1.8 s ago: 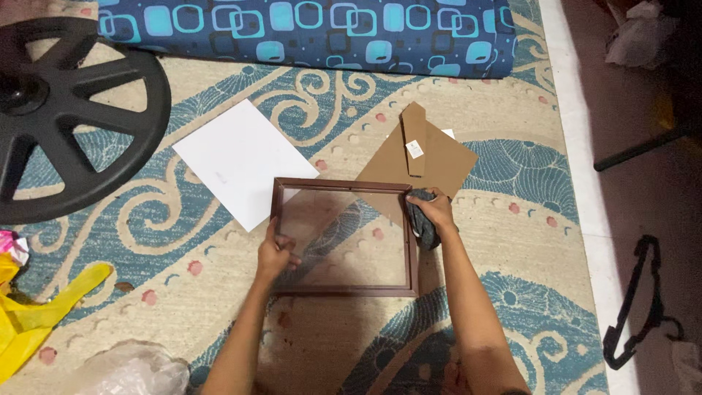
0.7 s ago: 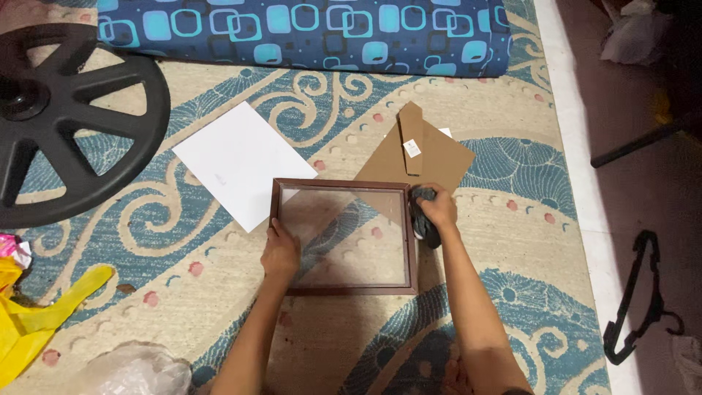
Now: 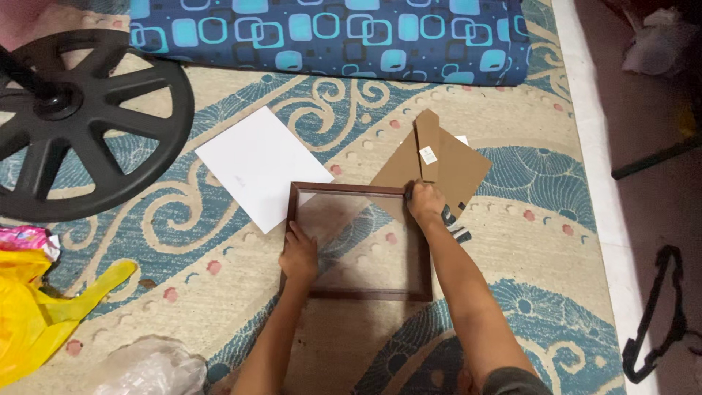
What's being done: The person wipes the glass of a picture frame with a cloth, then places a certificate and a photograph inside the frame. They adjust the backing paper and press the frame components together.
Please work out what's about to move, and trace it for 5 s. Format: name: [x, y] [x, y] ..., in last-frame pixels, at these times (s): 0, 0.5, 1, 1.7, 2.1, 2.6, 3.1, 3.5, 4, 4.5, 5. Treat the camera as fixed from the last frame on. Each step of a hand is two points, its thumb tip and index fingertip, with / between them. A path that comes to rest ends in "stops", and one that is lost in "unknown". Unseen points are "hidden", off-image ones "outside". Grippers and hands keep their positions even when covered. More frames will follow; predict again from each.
dark gray cloth with striped trim: [441, 213] [439, 220] [428, 219] [445, 220] [472, 229] [476, 229] [476, 229] [476, 229] [479, 226] [509, 197] [353, 212]
colorful certificate with white back: [263, 168] [263, 168] [263, 168] [263, 168] [263, 168] [263, 168] [262, 167] [277, 84] [387, 204] stops
left hand: [316, 239]/[290, 221] [302, 234]/[288, 224] [319, 232]/[305, 210] [389, 232]/[383, 206] [385, 234]/[379, 210] [324, 203]/[304, 190] [261, 205]/[231, 209] [270, 161]/[270, 148] [376, 254]/[377, 234] [354, 216]/[325, 198] [340, 216]/[349, 212]
right hand: [413, 199]/[419, 188] [441, 197]/[453, 190] [399, 210]/[401, 196] [448, 197]/[448, 182] [446, 214]/[463, 192] [384, 192]/[379, 177] [330, 197]/[332, 176] [393, 157]/[387, 149] [493, 204]/[510, 202] [528, 192]/[542, 186] [348, 238]/[345, 216]

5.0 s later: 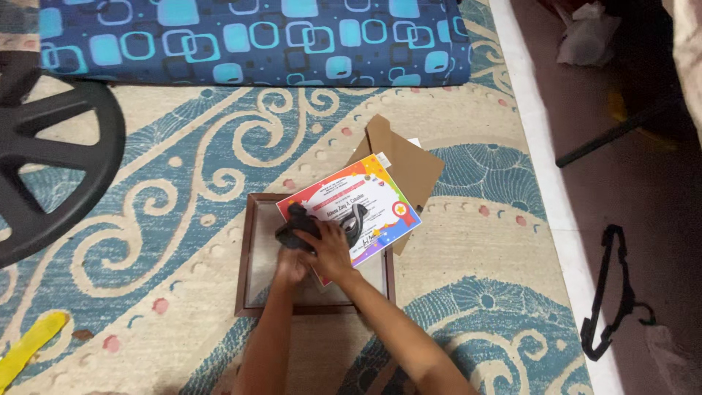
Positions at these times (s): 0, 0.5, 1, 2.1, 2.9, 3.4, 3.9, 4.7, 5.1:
dark gray cloth with striped trim: [309, 228] [399, 207] [332, 253] [366, 192] [421, 162] [322, 205] [301, 233] [353, 198] [315, 240]
colorful certificate with white back: [349, 217] [346, 223] [355, 217] [344, 218] [366, 235] [363, 233] [362, 232] [360, 231] [358, 228]
left hand: [298, 230]/[307, 225] [295, 231]/[307, 231] [301, 233]/[308, 229] [305, 234]/[303, 224] [318, 238]/[319, 229] [299, 230]/[311, 225] [287, 230]/[306, 224] [302, 232]/[310, 228] [296, 230]/[306, 227]
right hand: [306, 255]/[301, 232] [397, 223]/[398, 204] [321, 275]/[315, 255] [364, 197]/[365, 184] [445, 150]/[451, 148] [324, 228]/[321, 205] [302, 247]/[298, 232] [350, 208]/[353, 189] [313, 265]/[309, 236]

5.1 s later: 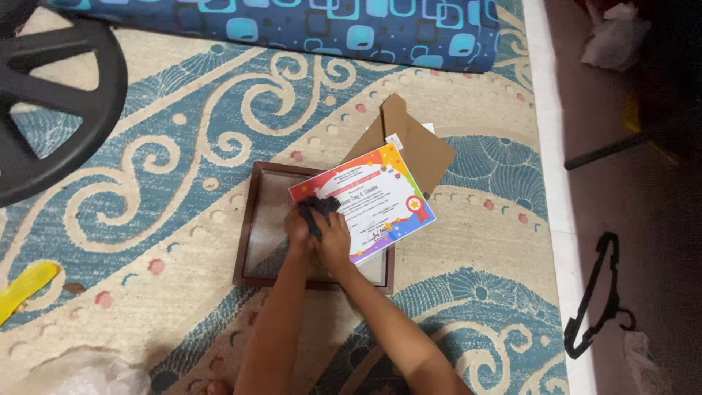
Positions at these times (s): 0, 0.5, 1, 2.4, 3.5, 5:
dark gray cloth with striped trim: [319, 214] [407, 200] [365, 216] [295, 204] [288, 187] [269, 180]
colorful certificate with white back: [362, 206] [353, 208] [356, 209] [356, 206] [358, 106] [347, 152]
left hand: [295, 202]/[306, 200] [291, 202]/[301, 202] [288, 199]/[301, 199] [281, 198]/[302, 196] [249, 149]/[279, 127] [252, 164]/[256, 168]
right hand: [313, 239]/[313, 209] [397, 207]/[410, 190] [360, 236]/[363, 211] [293, 221]/[294, 199] [364, 191]/[370, 170] [387, 195]/[399, 168]

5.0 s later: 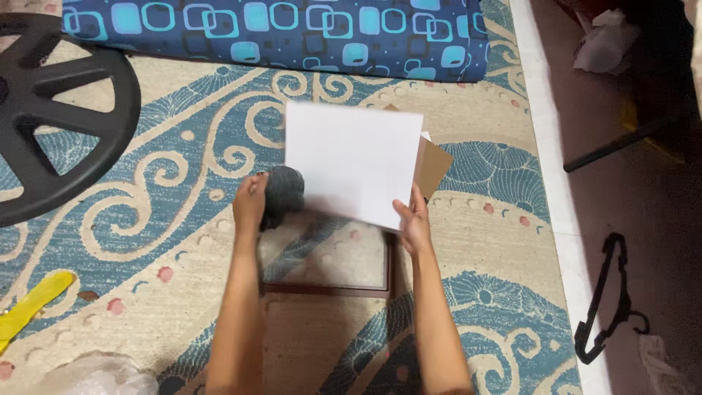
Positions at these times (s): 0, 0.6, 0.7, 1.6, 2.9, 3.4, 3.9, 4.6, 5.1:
dark gray cloth with striped trim: [282, 194] hidden hidden [260, 242] [267, 240] [268, 245] [267, 245] [274, 245] [262, 246]
colorful certificate with white back: [352, 165] [277, 155] [256, 175] [323, 223] [321, 228] [322, 232] stops
brown cardboard frame backing with stand: [426, 167] [426, 167] [426, 167] [426, 167] [404, 155] [403, 149] [469, 162] [485, 213] [485, 213]
left hand: [266, 180]/[270, 184] [272, 161]/[275, 156] [265, 163]/[266, 157] [253, 213]/[254, 213] [254, 218]/[258, 217] [257, 227]/[259, 222] [257, 226]/[258, 222] [263, 220]/[256, 217] [252, 215]/[242, 213]
right hand: [391, 203]/[401, 178] [307, 235]/[280, 233] [296, 241]/[277, 238] [388, 224]/[390, 228] [398, 176]/[401, 166] [387, 168]/[410, 155] [456, 168]/[488, 157] [422, 163]/[439, 150] [393, 167]/[413, 153]

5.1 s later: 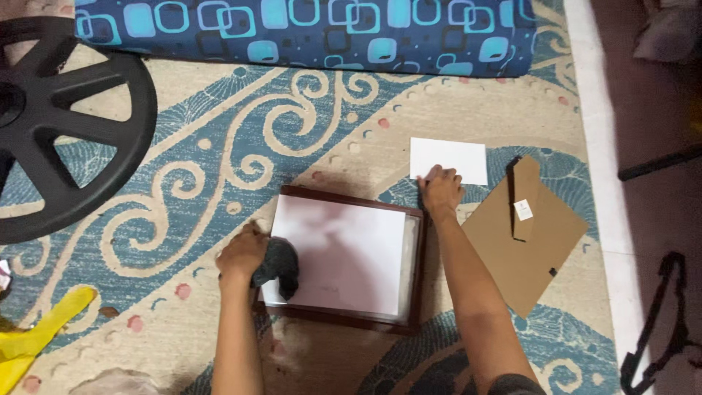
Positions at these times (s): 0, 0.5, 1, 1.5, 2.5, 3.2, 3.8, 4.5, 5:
dark gray cloth with striped trim: [278, 267] [294, 248] [281, 200] [325, 235] [327, 248] [356, 202] [383, 235] [395, 257] [371, 191]
family photograph with white back: [449, 161] [455, 166] [395, 166] [361, 240] [333, 238] [326, 265] [374, 199] [348, 225] [366, 233]
left hand: [267, 235]/[257, 231] [280, 223]/[276, 218] [273, 198]/[259, 174] [339, 201]/[342, 197] [327, 193]/[361, 193] [322, 205]/[347, 193] [360, 210]/[344, 201] [322, 200]/[337, 202] [337, 206]/[349, 207]
right hand: [417, 179]/[440, 164] [421, 179]/[429, 169] [436, 141]/[424, 147] [396, 181]/[377, 176] [302, 292]/[289, 278] [327, 233]/[309, 222] [399, 191]/[382, 186] [390, 198]/[381, 206] [368, 199]/[376, 171]

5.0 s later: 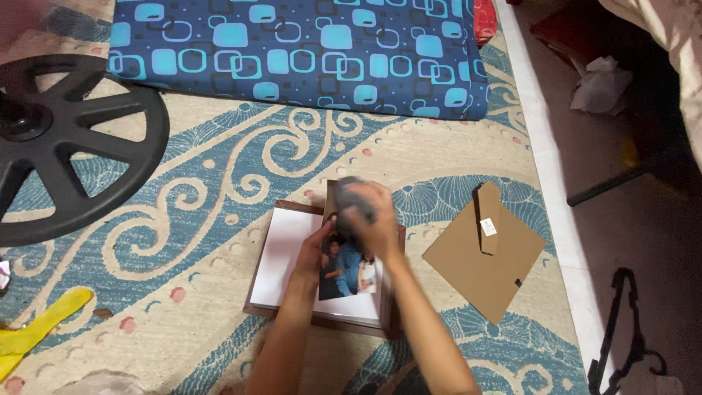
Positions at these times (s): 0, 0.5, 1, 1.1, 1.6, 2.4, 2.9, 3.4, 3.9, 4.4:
dark gray cloth with striped trim: [353, 204] [328, 250] [350, 212] [359, 191] [335, 257] [378, 245] [354, 224] [350, 211] [360, 185] [396, 188]
family photograph with white back: [349, 241] [329, 227] [339, 238] [341, 240] [332, 223] [342, 222] [343, 202] [347, 231] [362, 239] [290, 226]
left hand: [323, 226]/[334, 228] [298, 203]/[322, 201] [312, 215]/[328, 212] [315, 219]/[333, 216] [306, 202]/[326, 202] [325, 202]/[324, 195] [351, 215]/[335, 193] [323, 226]/[347, 223] [342, 230]/[362, 231] [270, 218]/[286, 220]
right hand: [350, 211]/[357, 186] [317, 278]/[306, 258] [336, 228]/[330, 210] [349, 208]/[345, 188] [314, 281]/[310, 261] [378, 227]/[364, 232] [358, 215]/[355, 212] [340, 215]/[342, 192] [360, 199]/[353, 180] [363, 211]/[369, 189]

